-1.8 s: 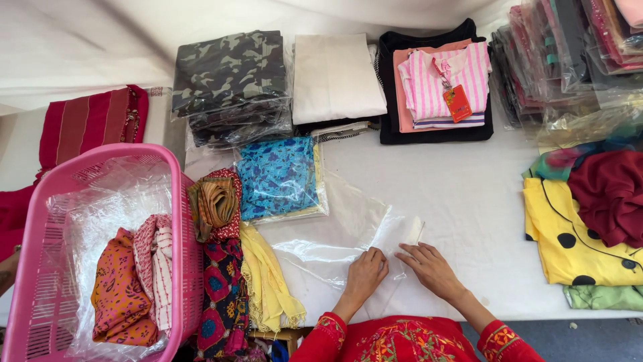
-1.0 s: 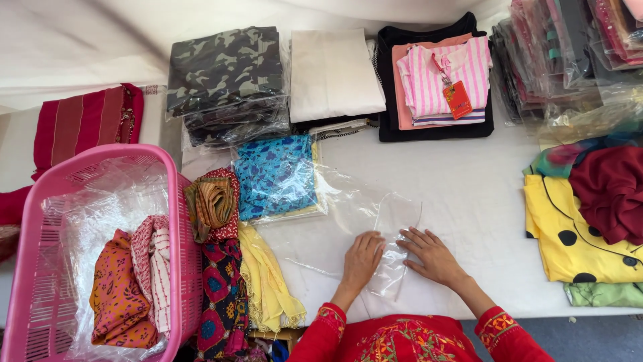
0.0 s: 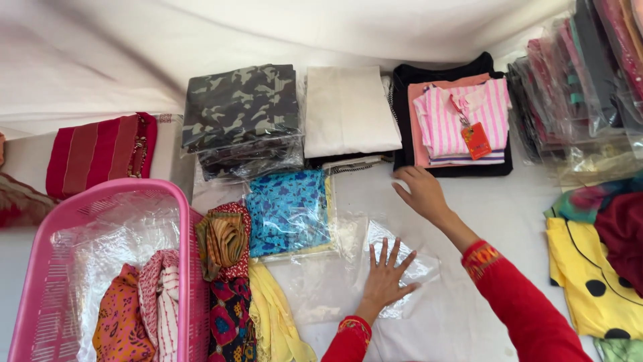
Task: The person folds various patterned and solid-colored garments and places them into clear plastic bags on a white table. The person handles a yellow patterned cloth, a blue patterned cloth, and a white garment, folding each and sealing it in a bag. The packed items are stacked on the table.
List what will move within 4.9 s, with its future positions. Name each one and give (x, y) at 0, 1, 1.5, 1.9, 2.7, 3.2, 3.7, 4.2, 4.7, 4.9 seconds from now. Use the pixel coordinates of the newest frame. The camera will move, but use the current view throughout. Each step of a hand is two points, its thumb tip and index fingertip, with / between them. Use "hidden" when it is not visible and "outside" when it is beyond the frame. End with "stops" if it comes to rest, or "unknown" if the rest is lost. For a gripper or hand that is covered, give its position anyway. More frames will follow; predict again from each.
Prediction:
clear plastic bag: (352, 267) (352, 267) (352, 267) (352, 267) (352, 267) (352, 267) (352, 267) (352, 267) (352, 267) (370, 257)
white folded garment: (350, 111) (350, 111) (350, 100) (346, 86) (426, 257) (426, 265) (423, 267) (428, 271) (436, 255) (459, 245)
left hand: (418, 285)/(415, 250) (419, 284)/(413, 251) (418, 282)/(413, 252) (418, 280)/(414, 249) (395, 273)/(389, 256) (402, 273)/(398, 255) (416, 311)/(404, 291) (417, 296)/(401, 270) (410, 275)/(404, 256) (427, 276)/(419, 248)
right hand: (394, 185)/(396, 177) (356, 134)/(336, 118) (358, 131)/(344, 114) (367, 106)/(361, 90) (459, 248)/(454, 246) (415, 235)/(412, 207) (409, 244)/(402, 218) (422, 306)/(418, 247) (438, 261)/(438, 236) (468, 247)/(470, 225)

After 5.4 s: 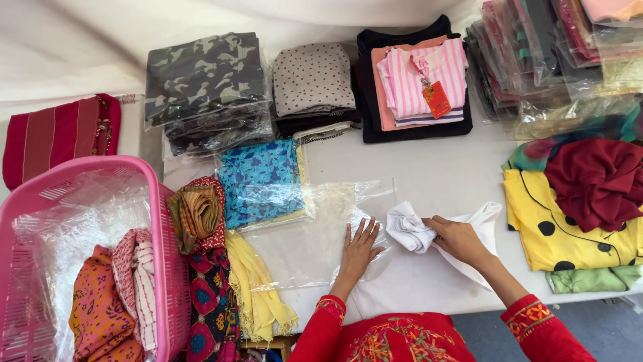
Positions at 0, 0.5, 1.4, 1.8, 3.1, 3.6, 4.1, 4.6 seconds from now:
clear plastic bag: (321, 233) (325, 226) (327, 230) (334, 236) (359, 248) (347, 243) (345, 248) (354, 246)
white folded garment: (432, 235) (426, 239) (403, 241) (399, 249) (405, 261) (384, 249) (377, 253) (376, 251)
left hand: (385, 249)/(377, 223) (382, 235)/(387, 218) (400, 245)/(407, 225) (394, 246)/(402, 227) (366, 259)/(365, 238) (356, 259)/(350, 236) (345, 268)/(338, 246) (360, 289)/(355, 268)
right hand: (432, 241)/(427, 221) (425, 240)/(410, 221) (393, 241)/(389, 229) (388, 249)/(386, 241) (388, 258)/(369, 243) (363, 266)/(346, 220) (370, 272)/(349, 241) (368, 277)/(348, 251)

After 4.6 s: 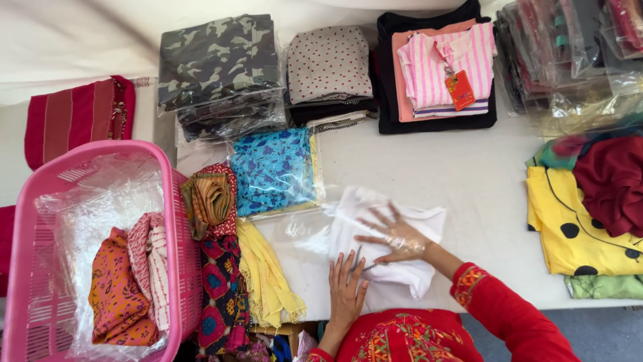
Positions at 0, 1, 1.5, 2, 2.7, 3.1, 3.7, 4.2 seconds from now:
clear plastic bag: (362, 237) (381, 184) (379, 170) (378, 163) (379, 167) (379, 173) (384, 198) (385, 200)
white folded garment: (384, 241) (398, 206) (394, 192) (394, 184) (395, 188) (393, 183) (400, 217) (379, 187)
left hand: (366, 280)/(363, 259) (387, 256)/(378, 233) (369, 236)/(362, 222) (370, 233)/(355, 224) (375, 232)/(355, 225) (368, 245)/(353, 236) (376, 274)/(367, 261) (380, 278)/(372, 265)
right hand: (375, 267)/(356, 241) (373, 224)/(369, 192) (375, 207)/(373, 184) (368, 217)/(366, 189) (390, 247)/(387, 214) (403, 229)/(398, 210) (376, 246)/(372, 214) (358, 216)/(353, 186)

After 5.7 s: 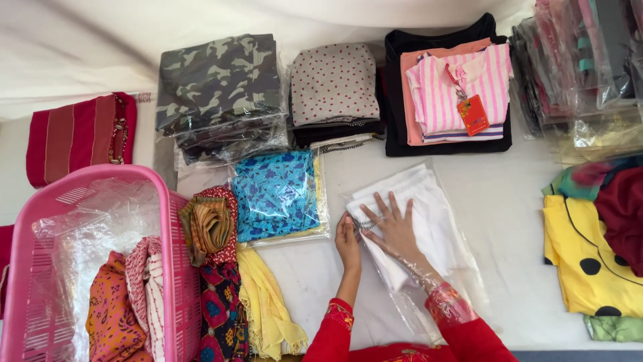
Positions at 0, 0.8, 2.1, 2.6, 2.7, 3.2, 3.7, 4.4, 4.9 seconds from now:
clear plastic bag: (415, 246) (418, 244) (426, 252) (421, 230) (421, 225) (423, 223) (411, 234) (414, 236) (331, 199)
white folded garment: (407, 223) (406, 226) (419, 230) (420, 224) (420, 220) (422, 219) (410, 232) (413, 234) (331, 199)
left hand: (348, 220)/(347, 213) (384, 282)/(363, 262) (382, 298)/(378, 291) (366, 279)/(364, 276) (363, 268)/(361, 263) (359, 261)/(357, 258) (347, 283)/(348, 282) (372, 263)/(359, 249) (288, 238)/(273, 227)
right hand: (362, 232)/(361, 204) (415, 252)/(422, 224) (489, 286)/(495, 283) (495, 275)/(493, 269) (498, 265)/(496, 258) (498, 252)/(502, 252) (482, 276)/(474, 269) (461, 271)/(469, 256) (384, 231)/(394, 216)

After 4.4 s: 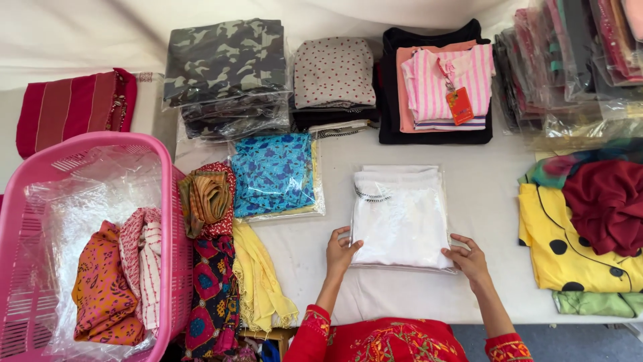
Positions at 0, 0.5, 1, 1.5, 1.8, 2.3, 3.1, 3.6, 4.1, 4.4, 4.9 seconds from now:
clear plastic bag: (401, 218) (326, 177) (286, 182) (282, 179) (282, 179) (282, 179) (277, 180) (276, 179) (281, 173) stops
white folded garment: (401, 216) (326, 176) (285, 182) (282, 178) (282, 178) (282, 178) (277, 179) (276, 178) (281, 172) stops
left hand: (362, 242)/(349, 229) (283, 211)/(269, 200) (269, 182)/(252, 167) (280, 161)/(262, 139) (280, 156)/(264, 136) (274, 192)/(266, 168) (261, 226)/(271, 209) (274, 221)/(269, 204) (277, 156)/(259, 137) (278, 157)/(259, 138) (272, 161)/(258, 145)
right hand: (444, 251)/(451, 238) (376, 208)/(385, 194) (316, 193)/(329, 167) (285, 175)/(290, 145) (285, 171)/(292, 142) (315, 198)/(314, 172) (317, 217)/(311, 214) (311, 235)/(311, 216) (288, 226)/(286, 196) stops

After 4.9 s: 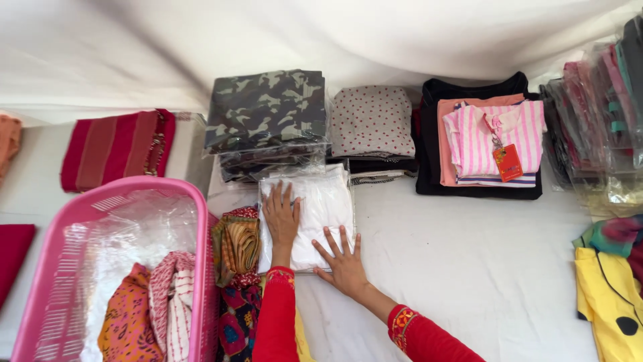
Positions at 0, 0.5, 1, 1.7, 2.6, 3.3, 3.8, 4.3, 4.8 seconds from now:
pink and white patterned scarf: (172, 301) (172, 301) (170, 278) (158, 280) (136, 290) (139, 291) (138, 289) (143, 297) (149, 308)
orange patterned cloth: (128, 316) (128, 316) (128, 316) (115, 319) (99, 336) outside stops
clear plastic bag: hidden hidden hidden hidden hidden hidden (161, 287) (147, 287) (135, 273)
left hand: (300, 201)/(287, 184) (267, 282)/(260, 276) (192, 313)/(157, 295) (155, 312)/(127, 310) (178, 310)/(171, 307) (164, 306)/(157, 298) (153, 310)/(135, 296) (109, 307)/(91, 271) (103, 290)/(93, 298)
right hand: (314, 271)/(313, 240) (403, 286)/(413, 259) (454, 302)/(470, 279) (449, 297)/(465, 274) (452, 302)/(468, 278) stops

